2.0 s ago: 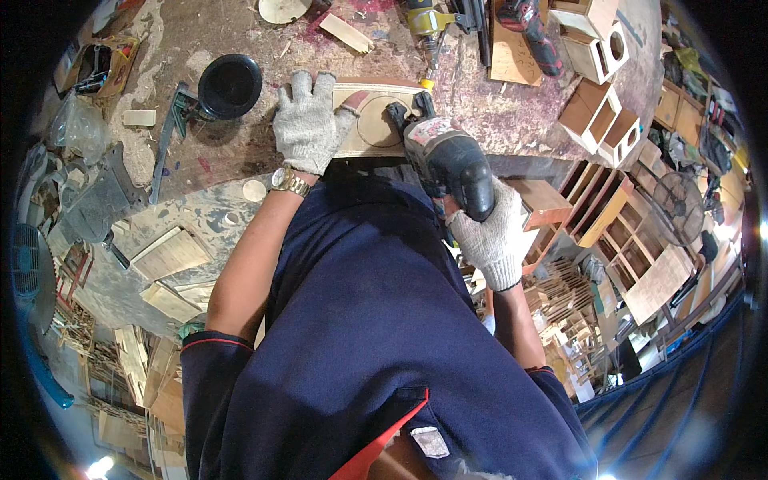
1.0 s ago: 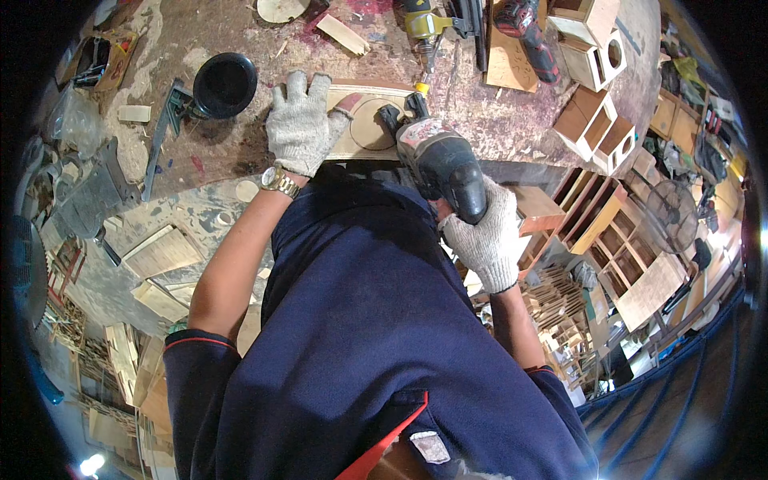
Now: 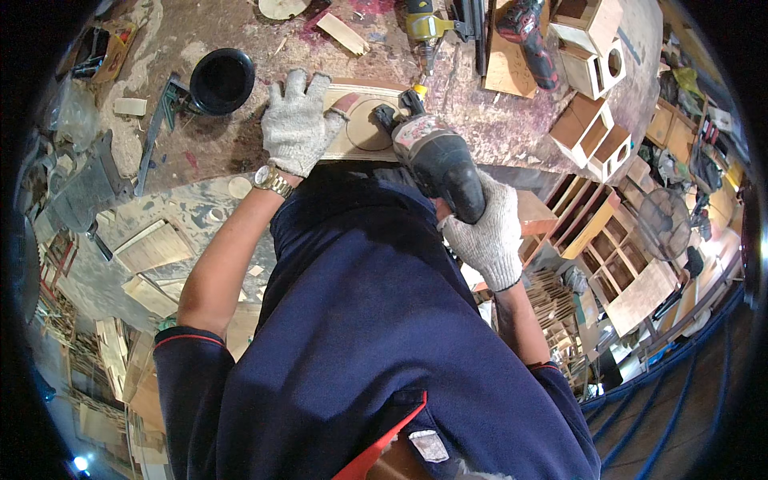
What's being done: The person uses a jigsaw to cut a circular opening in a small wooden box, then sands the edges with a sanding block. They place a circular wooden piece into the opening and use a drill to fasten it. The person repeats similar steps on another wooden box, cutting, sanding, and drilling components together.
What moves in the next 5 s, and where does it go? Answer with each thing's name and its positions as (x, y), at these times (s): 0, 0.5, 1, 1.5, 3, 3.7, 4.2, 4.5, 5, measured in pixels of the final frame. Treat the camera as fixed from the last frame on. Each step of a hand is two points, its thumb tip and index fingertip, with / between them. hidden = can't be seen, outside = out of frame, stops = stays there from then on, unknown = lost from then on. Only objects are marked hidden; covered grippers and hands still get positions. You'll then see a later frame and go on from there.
black jigsaw: (433, 157) (434, 155) (435, 153) (435, 150) (440, 137) (441, 133) (440, 155) stops
left hand: (348, 102)/(320, 77) (349, 102)/(321, 78) (350, 102)/(321, 80) (351, 102)/(321, 80) (354, 96)/(326, 77) (312, 105)/(284, 82) (324, 81)/(315, 47) stops
right hand: (442, 206)/(456, 177) (439, 204)/(453, 176) (438, 206)/(456, 171) (441, 204)/(456, 170) (462, 194)/(467, 158) (464, 180)/(469, 152) (454, 200)/(464, 177) stops

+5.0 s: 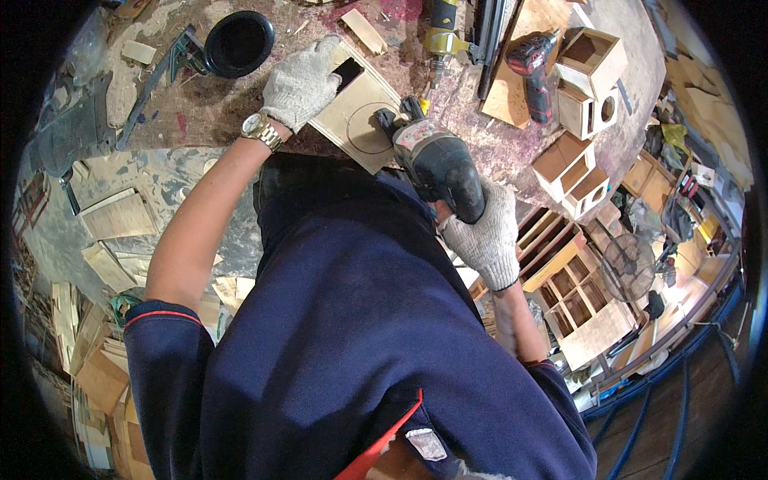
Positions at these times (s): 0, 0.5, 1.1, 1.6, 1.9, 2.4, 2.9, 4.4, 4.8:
black jigsaw: (434, 161) (435, 159) (434, 155) (436, 154) (437, 153) (436, 151) (435, 149) (438, 141) (438, 139)
right hand: (443, 207)/(453, 186) (442, 208)/(453, 184) (445, 204)/(454, 176) (447, 203)/(455, 179) (446, 202)/(453, 177) (446, 201)/(456, 176) (448, 199)/(457, 175) (460, 189)/(463, 168) (461, 190)/(464, 160)

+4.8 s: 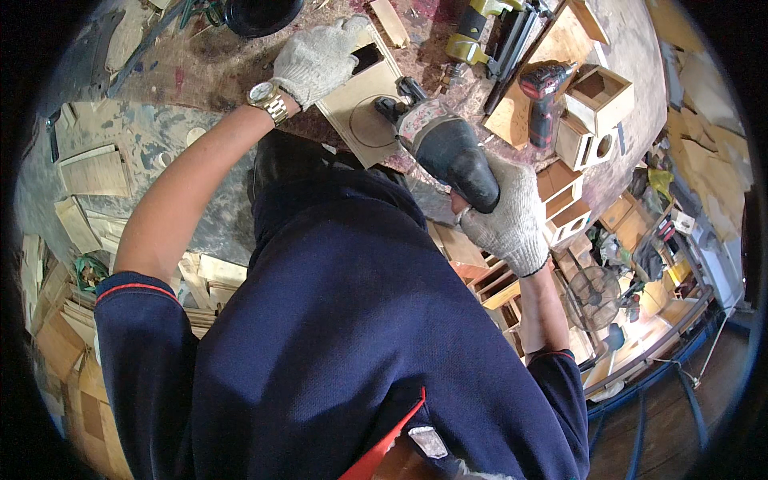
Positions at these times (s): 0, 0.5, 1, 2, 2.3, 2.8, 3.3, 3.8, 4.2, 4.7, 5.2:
black jigsaw: (444, 144) (446, 139) (445, 137) (436, 140) (435, 134) (429, 132) (418, 129) (416, 127) (413, 123) (409, 120) (408, 114)
small plywood box with slot and marked circle: (367, 96) (369, 94) (371, 95) (364, 101) (365, 95) (362, 94) (355, 92) stops
left hand: (347, 55)/(351, 30) (348, 54)/(354, 27) (347, 56)/(356, 24) (358, 40)/(353, 37) (364, 37)/(359, 30) (370, 34)/(365, 30) (374, 30)/(371, 25) (374, 31)/(371, 24) (375, 30)/(374, 24) (378, 30)/(380, 27) (377, 32)/(381, 19)
right hand: (459, 199)/(466, 170) (466, 193)/(469, 170) (470, 186)/(472, 160) (462, 190)/(469, 168) (458, 194)/(471, 164) (455, 186)/(463, 156) (443, 187)/(455, 159) (441, 189)/(455, 155) (442, 181)/(452, 146) (452, 172)/(449, 139) (461, 166)/(458, 128)

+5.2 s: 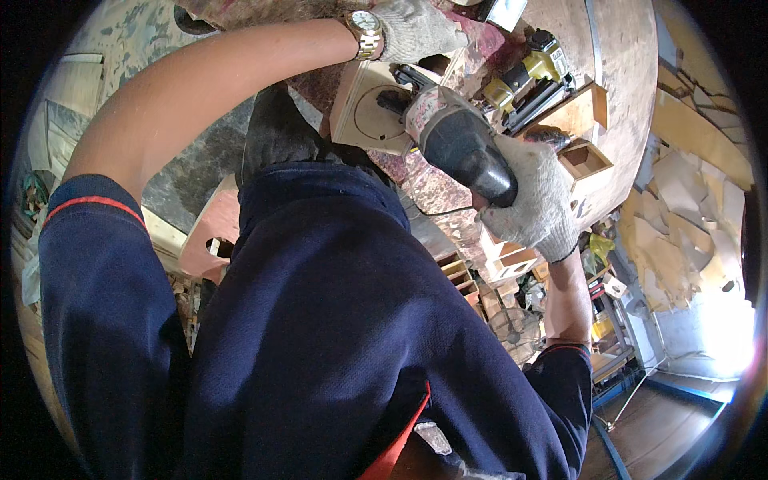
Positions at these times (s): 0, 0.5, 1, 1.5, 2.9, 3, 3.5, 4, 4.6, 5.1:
black jigsaw: (455, 136) (454, 132) (454, 128) (449, 119) (443, 159) (444, 157) (449, 154) (456, 146) (460, 140) (464, 136)
small plywood box with slot and marked circle: (391, 94) (390, 95) (390, 97) (387, 109) (415, 96) (414, 96) (418, 96) stops
left hand: (439, 47)/(448, 38) (439, 45)/(452, 37) (434, 44)/(451, 34) (434, 43)/outside (394, 88)/(375, 38) (396, 113)/(372, 41) (406, 125)/(385, 46) (387, 53)/(375, 63) (388, 54)/(375, 55) (386, 51)/(377, 53)
right hand: (484, 197)/(493, 165) (488, 195)/(489, 155) (491, 190)/(490, 148) (472, 175)/(476, 132) (434, 202)/(449, 192) (434, 203)/(449, 193) (443, 206)/(455, 189) (456, 202)/(467, 181) (472, 193)/(479, 168) (481, 187)/(484, 164)

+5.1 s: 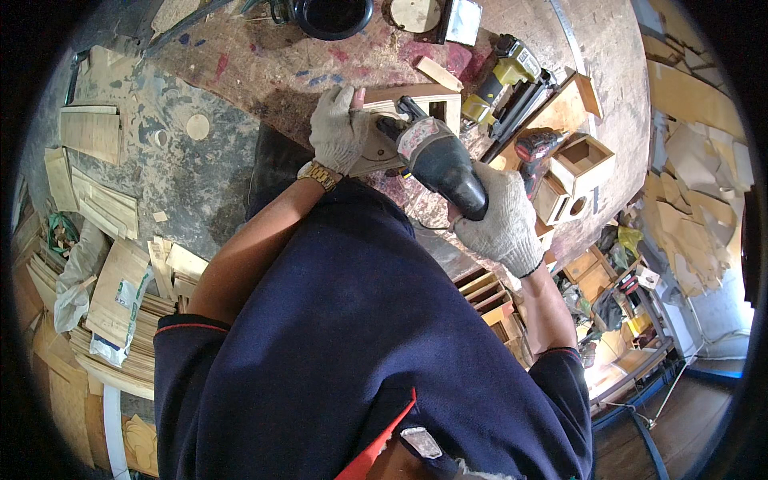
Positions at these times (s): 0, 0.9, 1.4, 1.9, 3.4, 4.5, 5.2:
black jigsaw: (438, 160) (437, 155) (436, 151) (436, 142) (417, 194) (417, 194) (424, 188)
small plywood box with slot and marked circle: (402, 125) (402, 125) (404, 126) (395, 124) (375, 146) stops
left hand: (361, 93)/(356, 95) (364, 94)/(356, 94) (365, 97)/(357, 89) (357, 124)/(332, 134) (362, 127)/(407, 104) (361, 112)/(353, 109) (360, 109)/(353, 107)
right hand: (459, 204)/(461, 182) (454, 210)/(465, 180) (464, 202)/(467, 172) (460, 191)/(467, 162) (403, 224)/(419, 217) (406, 234)/(429, 220) (418, 233)/(429, 218)

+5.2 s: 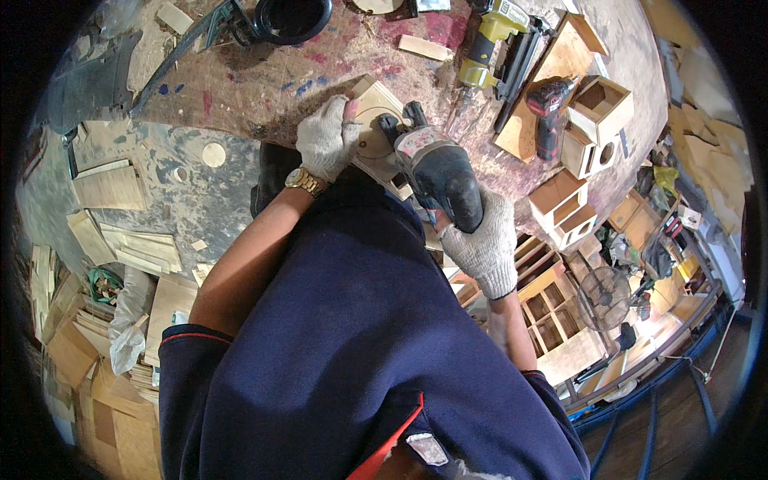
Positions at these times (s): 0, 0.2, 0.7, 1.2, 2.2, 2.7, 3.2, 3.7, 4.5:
black jigsaw: (437, 169) (437, 167) (438, 163) (439, 157) (441, 142) (441, 132) (438, 128) (429, 146) (429, 144)
small plywood box with slot and marked circle: (386, 137) (386, 137) (386, 138) (387, 138) (389, 140) (391, 139) (390, 138) (372, 147) (369, 140)
left hand: (355, 105)/(348, 104) (356, 104)/(348, 103) (357, 105)/(348, 103) (358, 103)/(350, 103) (364, 113)/(353, 97) (362, 112)/(356, 93) (363, 107)/(353, 90) (363, 95)/(357, 80) (327, 88)/(324, 86)
right hand: (440, 217)/(450, 198) (444, 214)/(455, 193) (442, 209)/(453, 191) (452, 207)/(458, 182) (470, 190)/(469, 161) (472, 186)/(478, 154) (475, 178)/(472, 146) (449, 195)/(451, 169) (451, 189)/(457, 165)

